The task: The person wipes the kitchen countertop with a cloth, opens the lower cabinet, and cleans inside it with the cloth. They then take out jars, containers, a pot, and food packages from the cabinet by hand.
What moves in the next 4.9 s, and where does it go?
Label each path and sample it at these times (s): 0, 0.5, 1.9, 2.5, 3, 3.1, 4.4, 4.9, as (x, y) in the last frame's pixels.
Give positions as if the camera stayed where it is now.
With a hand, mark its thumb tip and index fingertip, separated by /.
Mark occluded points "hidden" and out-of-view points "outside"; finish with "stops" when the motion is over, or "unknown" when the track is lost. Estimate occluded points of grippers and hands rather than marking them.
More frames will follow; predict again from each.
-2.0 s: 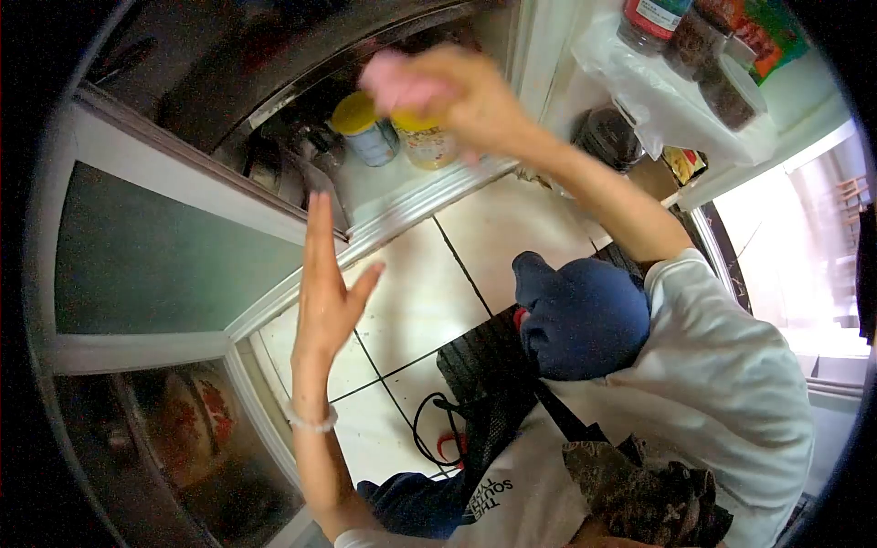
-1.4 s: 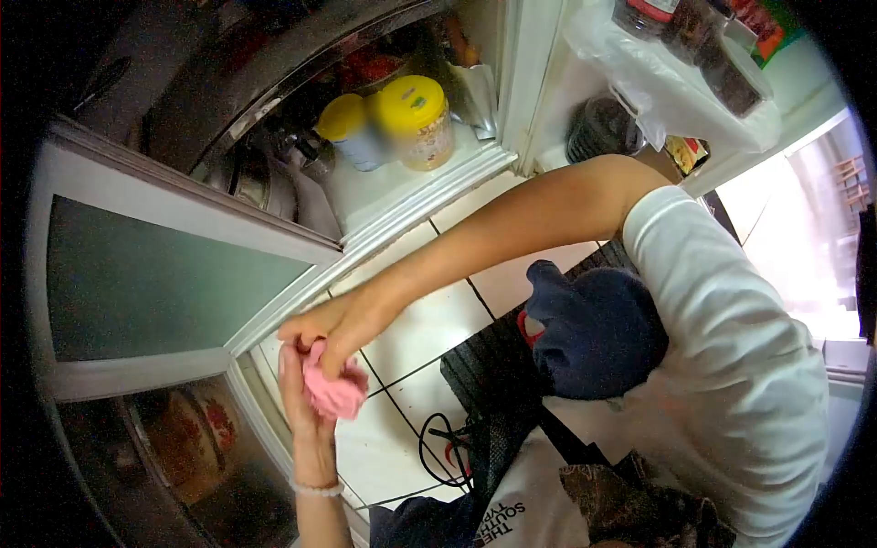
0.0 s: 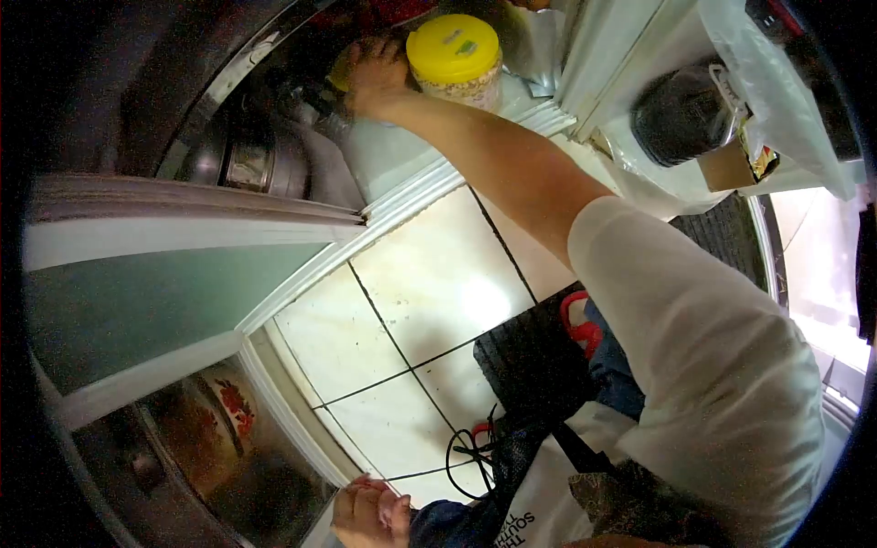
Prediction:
pink cloth: (380, 501) (378, 501) (385, 504) (384, 470) (367, 455) (366, 455) (378, 498) (338, 523)
white formula can with yellow lid: (351, 79) (325, 120) (343, 159) (378, 143) (375, 132) (373, 129) (346, 191) (373, 225)
left hand: (405, 500)/(386, 495) (398, 501)/(381, 492) (403, 497)/(377, 485) (391, 458)/(377, 449) (372, 448)/(366, 446) (368, 450)/(365, 445) (376, 496)/(368, 497) (398, 521)/(385, 520)
right hand: (350, 97)/(358, 43) (329, 136)/(320, 87) (359, 195)/(327, 136) (384, 187)/(348, 124) (381, 178)/(351, 120) (379, 177)/(351, 116) (374, 162)/(334, 104) (408, 189)/(347, 125)

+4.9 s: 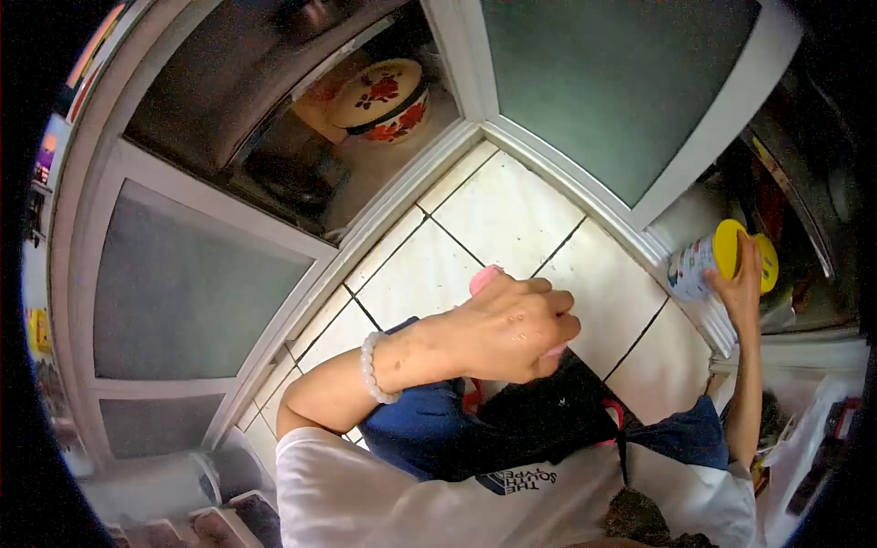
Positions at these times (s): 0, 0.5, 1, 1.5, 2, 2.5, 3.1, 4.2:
pink cloth: (488, 282) (449, 282) (456, 280) (473, 281) (420, 284) (408, 273) (432, 280) (502, 285)
white formula can with yellow lid: (706, 262) (654, 269) (580, 227) (588, 229) (514, 209) (501, 204) (569, 205) (716, 279)
left hand: (549, 349)/(546, 336) (520, 349)/(510, 334) (554, 356)/(526, 333) (534, 351)/(531, 338) (494, 349)/(486, 327) (481, 332)/(473, 308) (508, 344)/(494, 324) (530, 259)/(526, 262)
right hand: (713, 274)/(742, 231) (666, 302)/(678, 217) (598, 265)/(585, 164) (607, 263)/(597, 168) (534, 236)/(521, 150) (517, 228)/(506, 149) (582, 234)/(571, 144) (720, 279)/(712, 236)

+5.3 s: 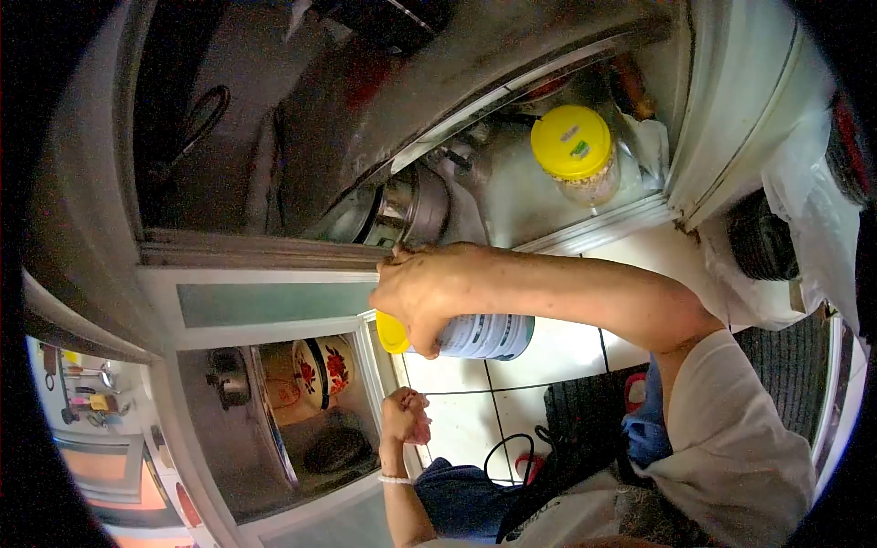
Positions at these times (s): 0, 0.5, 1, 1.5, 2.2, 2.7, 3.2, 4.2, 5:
pink cloth: (418, 425) (415, 430) (411, 439) (403, 455) (405, 469) (407, 465) (410, 469) (410, 463) (400, 475)
white formula can with yellow lid: (459, 332) (454, 335) (436, 309) (393, 305) (386, 308) (397, 301) (402, 301) (444, 365) (311, 402)
left hand: (417, 400)/(423, 401) (414, 405)/(419, 404) (409, 411)/(411, 412) (403, 436)/(404, 432) (404, 452)/(406, 447) (405, 450)/(410, 445) (412, 451)/(414, 445) (410, 450)/(413, 445) (406, 472)/(405, 465)
right hand: (435, 348)/(410, 314) (429, 352)/(406, 320) (419, 335)/(380, 285) (399, 317)/(345, 239) (390, 321)/(329, 247) (394, 317)/(335, 245) (396, 322)/(337, 244) (428, 391)/(392, 343) (327, 428)/(243, 337)

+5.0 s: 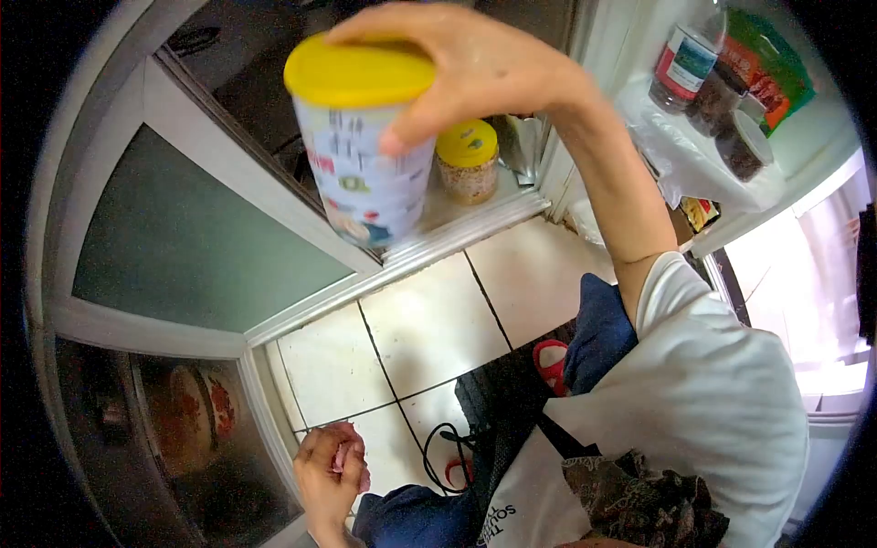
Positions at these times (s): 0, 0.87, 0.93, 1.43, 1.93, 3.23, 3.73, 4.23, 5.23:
white formula can with yellow lid: (364, 140) outside outside hidden hidden hidden hidden hidden hidden
clear oat jar with yellow lid: (467, 160) (467, 160) (467, 160) (467, 160) (467, 160) (469, 165) (415, 180) (393, 184) (394, 182)
right hand: (390, 149)/(335, 64) outside outside unknown

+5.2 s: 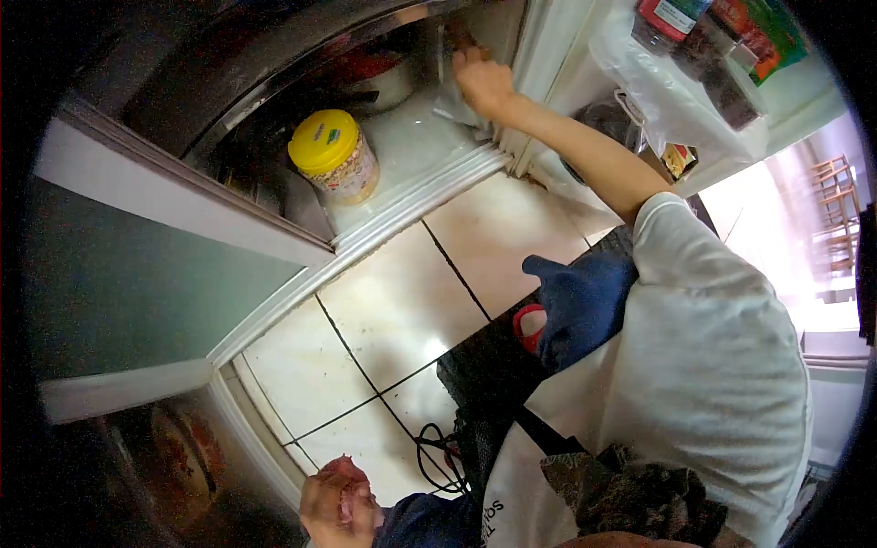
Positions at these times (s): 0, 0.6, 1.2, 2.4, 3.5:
pink cloth: (349, 488) (355, 503) (371, 502) (387, 483) (315, 456)
silver foil pouch with orange clip: (462, 90) (460, 91) (464, 183) (367, 369) (320, 404)
left hand: (362, 488)/(354, 475) (370, 506)/(357, 488) (385, 496)/(365, 475) (336, 445)/(314, 432) (286, 457)/(273, 452)
right hand: (472, 83)/(465, 71) (473, 82)/(470, 81) (484, 152)/(435, 117) (380, 434)/(372, 424) (463, 129)/(463, 122)

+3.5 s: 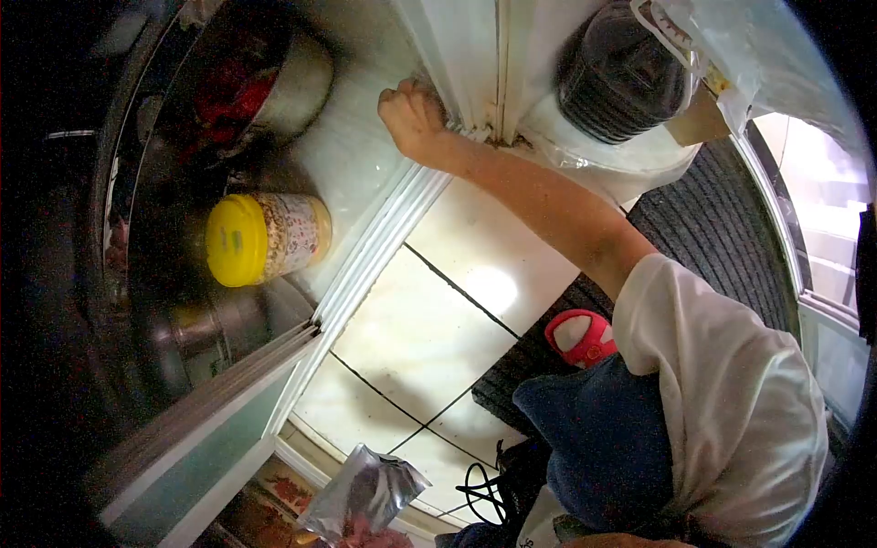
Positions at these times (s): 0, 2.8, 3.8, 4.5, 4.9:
pink cloth: (373, 538) hidden hidden (408, 542) (392, 447)
silver foil pouch with orange clip: (362, 496) hidden (368, 494) (361, 476) (347, 482)

